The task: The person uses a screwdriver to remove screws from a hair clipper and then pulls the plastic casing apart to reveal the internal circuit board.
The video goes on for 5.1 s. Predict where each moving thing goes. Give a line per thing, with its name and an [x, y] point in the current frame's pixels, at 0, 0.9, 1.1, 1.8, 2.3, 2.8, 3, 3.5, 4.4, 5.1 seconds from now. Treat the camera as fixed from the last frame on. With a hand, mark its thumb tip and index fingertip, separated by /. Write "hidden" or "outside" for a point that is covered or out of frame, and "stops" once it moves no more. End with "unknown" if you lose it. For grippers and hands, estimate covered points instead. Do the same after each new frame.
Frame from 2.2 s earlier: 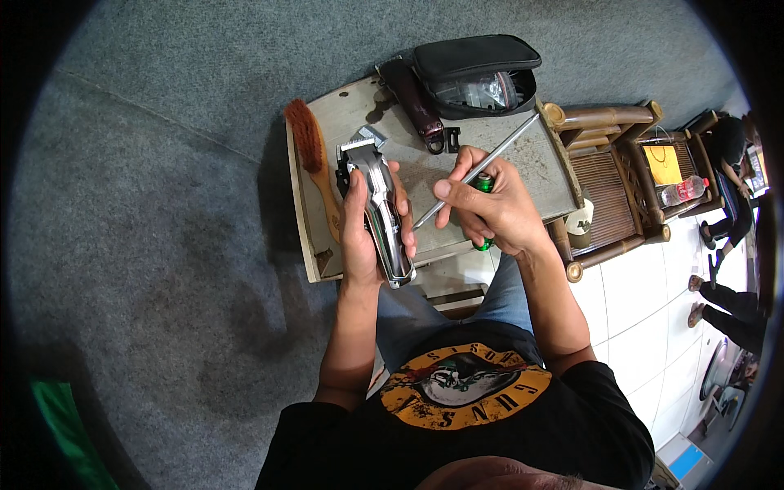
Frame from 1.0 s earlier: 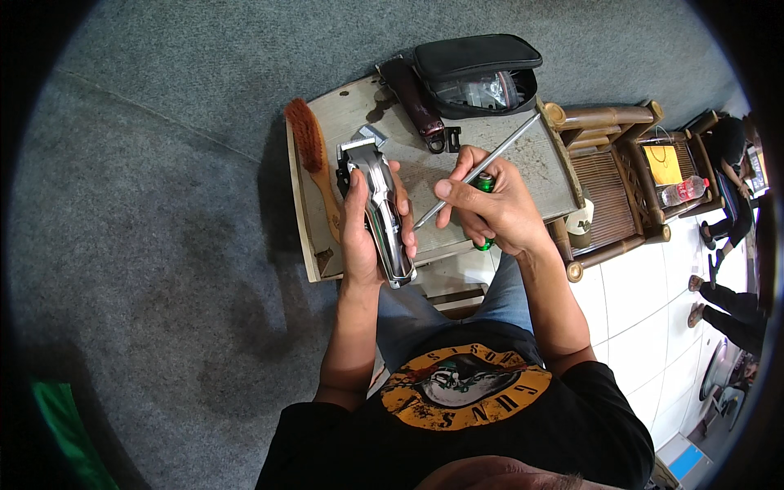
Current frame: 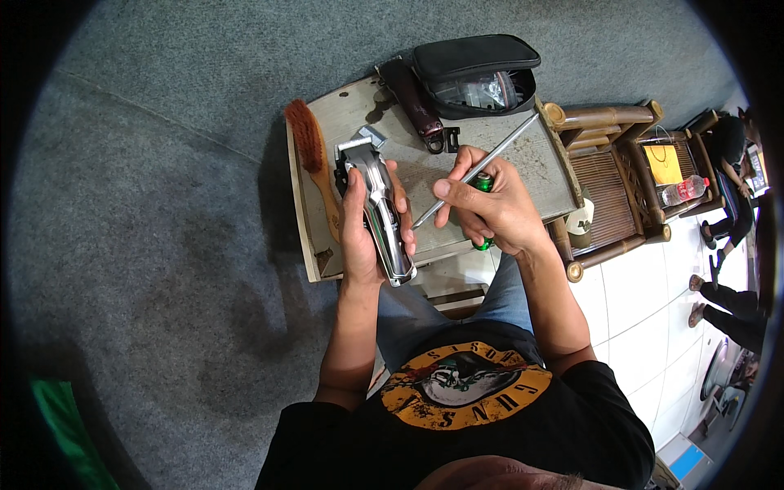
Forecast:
silver and black hair clipper: [379, 212] [369, 175] [369, 175] [370, 175] [372, 178] [373, 179] [373, 179] [369, 180] [370, 181] [376, 182]
long metal screwdriver shaft: [477, 170] [479, 159] [486, 166] [477, 231] [432, 269] [429, 269] [427, 268] [437, 271] [501, 240] [474, 264]
left hand: [341, 173]/[395, 164] [342, 179]/[336, 155] [355, 172]/[341, 153] [365, 174]/[351, 155] [366, 178]/[358, 153] [368, 181]/[362, 155] [367, 180]/[364, 156] [359, 176]/[360, 157] [366, 181]/[352, 156] [386, 185]/[371, 160]
right hand: [440, 185]/[456, 186] [448, 161]/[434, 161] [440, 168]/[435, 166] [420, 211]/[429, 212] [400, 221]/[410, 228] [398, 227]/[418, 226] [396, 225]/[417, 224] [397, 227]/[415, 229] [443, 201]/[448, 225] [429, 216]/[443, 224]

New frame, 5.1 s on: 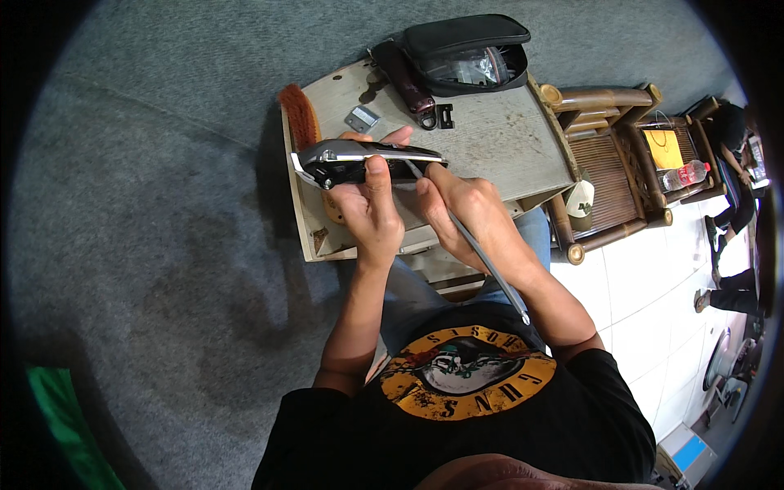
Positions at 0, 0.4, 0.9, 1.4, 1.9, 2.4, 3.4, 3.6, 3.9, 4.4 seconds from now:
long metal screwdriver shaft: [469, 239] [465, 243] [479, 230] [488, 225] stops
right hand: [422, 190]/[437, 199] [421, 187]/[436, 196] [423, 181]/[434, 195] [429, 178]/[438, 192] stops

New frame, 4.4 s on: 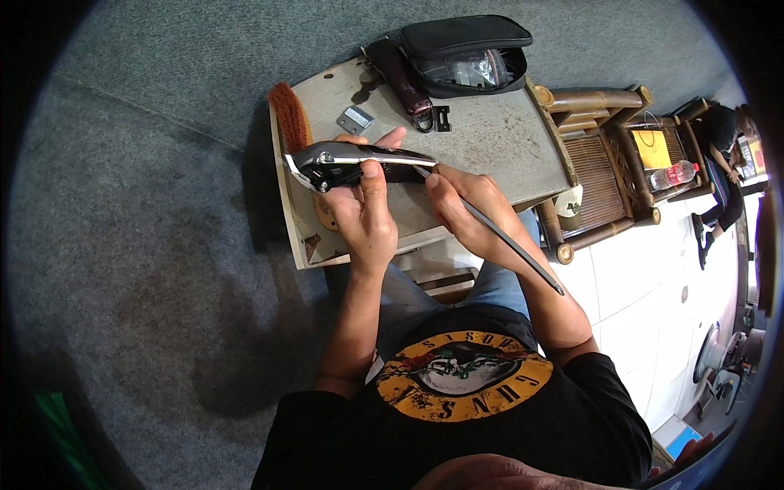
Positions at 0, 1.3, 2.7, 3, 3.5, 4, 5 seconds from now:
long metal screwdriver shaft: [491, 225] [487, 228] [491, 225] [496, 221] [562, 284] [666, 427] [499, 223]
green screwdriver handle: hidden hidden hidden hidden [578, 314] [607, 373] hidden
left hand: [373, 161]/[360, 139] [371, 166]/[348, 139] [366, 162]/[346, 136] [360, 164]/[338, 137] [359, 163]/[341, 135] [355, 164]/[351, 140] [353, 164]/[358, 139]
right hand: [432, 181]/[442, 200] [429, 179]/[435, 196] [431, 179]/[442, 202] [439, 176]/[443, 206] [700, 330]/[664, 339] [705, 435]/[690, 454] [437, 174]/[446, 191]

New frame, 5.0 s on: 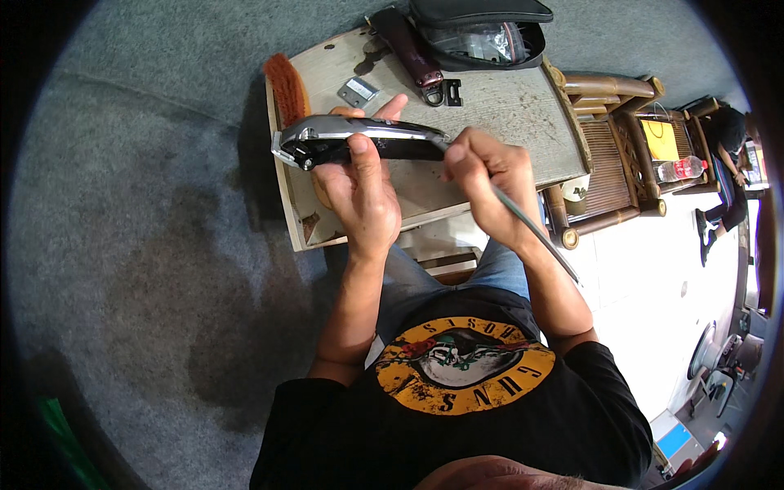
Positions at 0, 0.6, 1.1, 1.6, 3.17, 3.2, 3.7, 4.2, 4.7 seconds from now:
silver and black hair clipper: [359, 135] [360, 135] [362, 135] [359, 135] [365, 138] [365, 138] [370, 130] [377, 126] [381, 125]
long metal screwdriver shaft: [512, 207] [484, 195] [480, 213] [489, 208] [516, 192] [513, 194] [500, 203] [508, 200] [514, 197]
left hand: [354, 138]/[361, 112] [359, 137]/[358, 111] [371, 139]/[350, 112] [362, 138]/[345, 114] [378, 144]/[346, 108] [378, 144]/[346, 107] [374, 137]/[364, 116] [377, 133]/[378, 106] [381, 133]/[381, 108]
right hand: [447, 152]/[455, 170] [418, 157]/[425, 185] [416, 159]/[430, 175] [421, 159]/[433, 173] [445, 133]/[447, 184] [444, 134]/[447, 183] [444, 135]/[437, 173] [454, 129]/[445, 177] [459, 129]/[450, 176]

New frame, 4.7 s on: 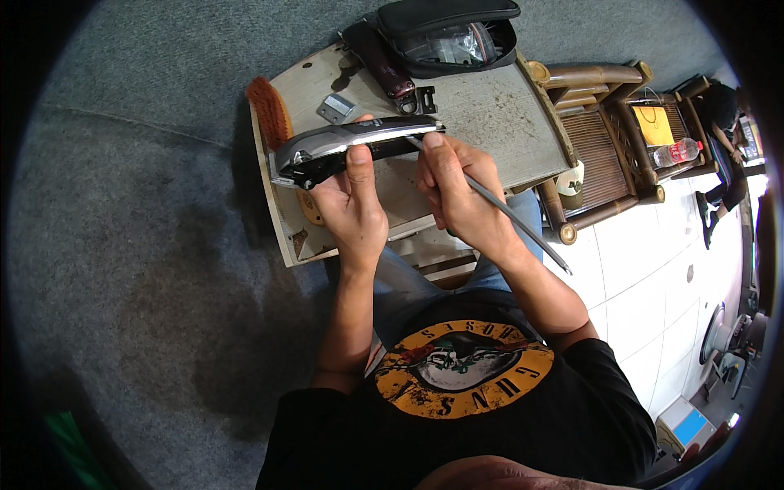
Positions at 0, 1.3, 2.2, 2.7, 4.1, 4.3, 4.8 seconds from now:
long metal screwdriver shaft: [492, 200] [476, 216] [469, 223] [487, 194] [502, 201] [508, 207] [525, 179]
green screwdriver handle: hidden hidden hidden [443, 236] hidden hidden [473, 229]
left hand: [355, 149]/[355, 124] [346, 151]/[342, 126] [364, 150]/[363, 125] [371, 148]/[353, 123] [342, 151]/[328, 124] [346, 156]/[330, 126] [349, 157]/[337, 126]
right hand: [431, 137]/[427, 184] [409, 152]/[415, 180] [405, 153]/[409, 179] [414, 141]/[413, 189] [435, 136]/[433, 183] [441, 136]/[441, 178] [453, 123]/[450, 178]

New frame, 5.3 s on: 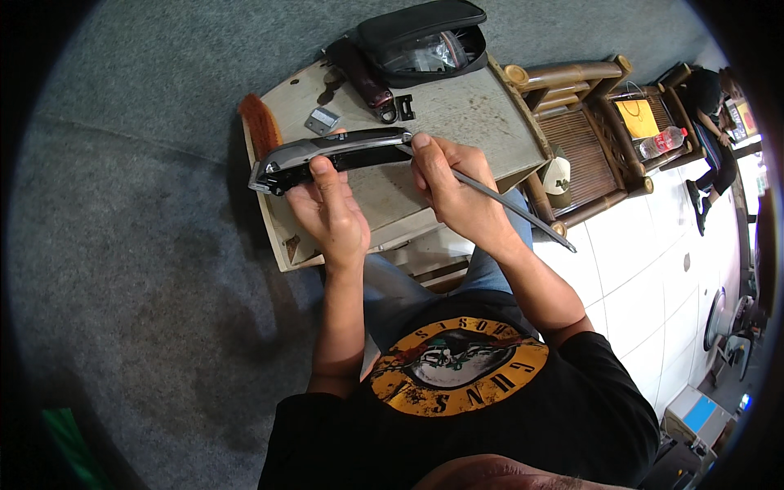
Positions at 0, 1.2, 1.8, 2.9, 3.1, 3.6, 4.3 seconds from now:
silver and black hair clipper: [331, 152] [327, 152] [330, 150] [342, 146] [342, 145] [345, 150] [364, 154]
long metal screwdriver shaft: [490, 194] [495, 179] [497, 187] [492, 190] [491, 191] [502, 192] [523, 133]
left hand: [316, 162]/[324, 137] [294, 159]/[308, 133] [296, 156]/[314, 133] [310, 143]/[326, 136] [309, 140]/[333, 134] [313, 143]/[331, 140] [353, 149]/[350, 143]
right hand: [417, 135]/[424, 185] [422, 139]/[435, 190] [422, 137]/[434, 186] [423, 128]/[428, 172] [417, 124]/[424, 165] [433, 135]/[446, 181] [426, 150]/[436, 136]

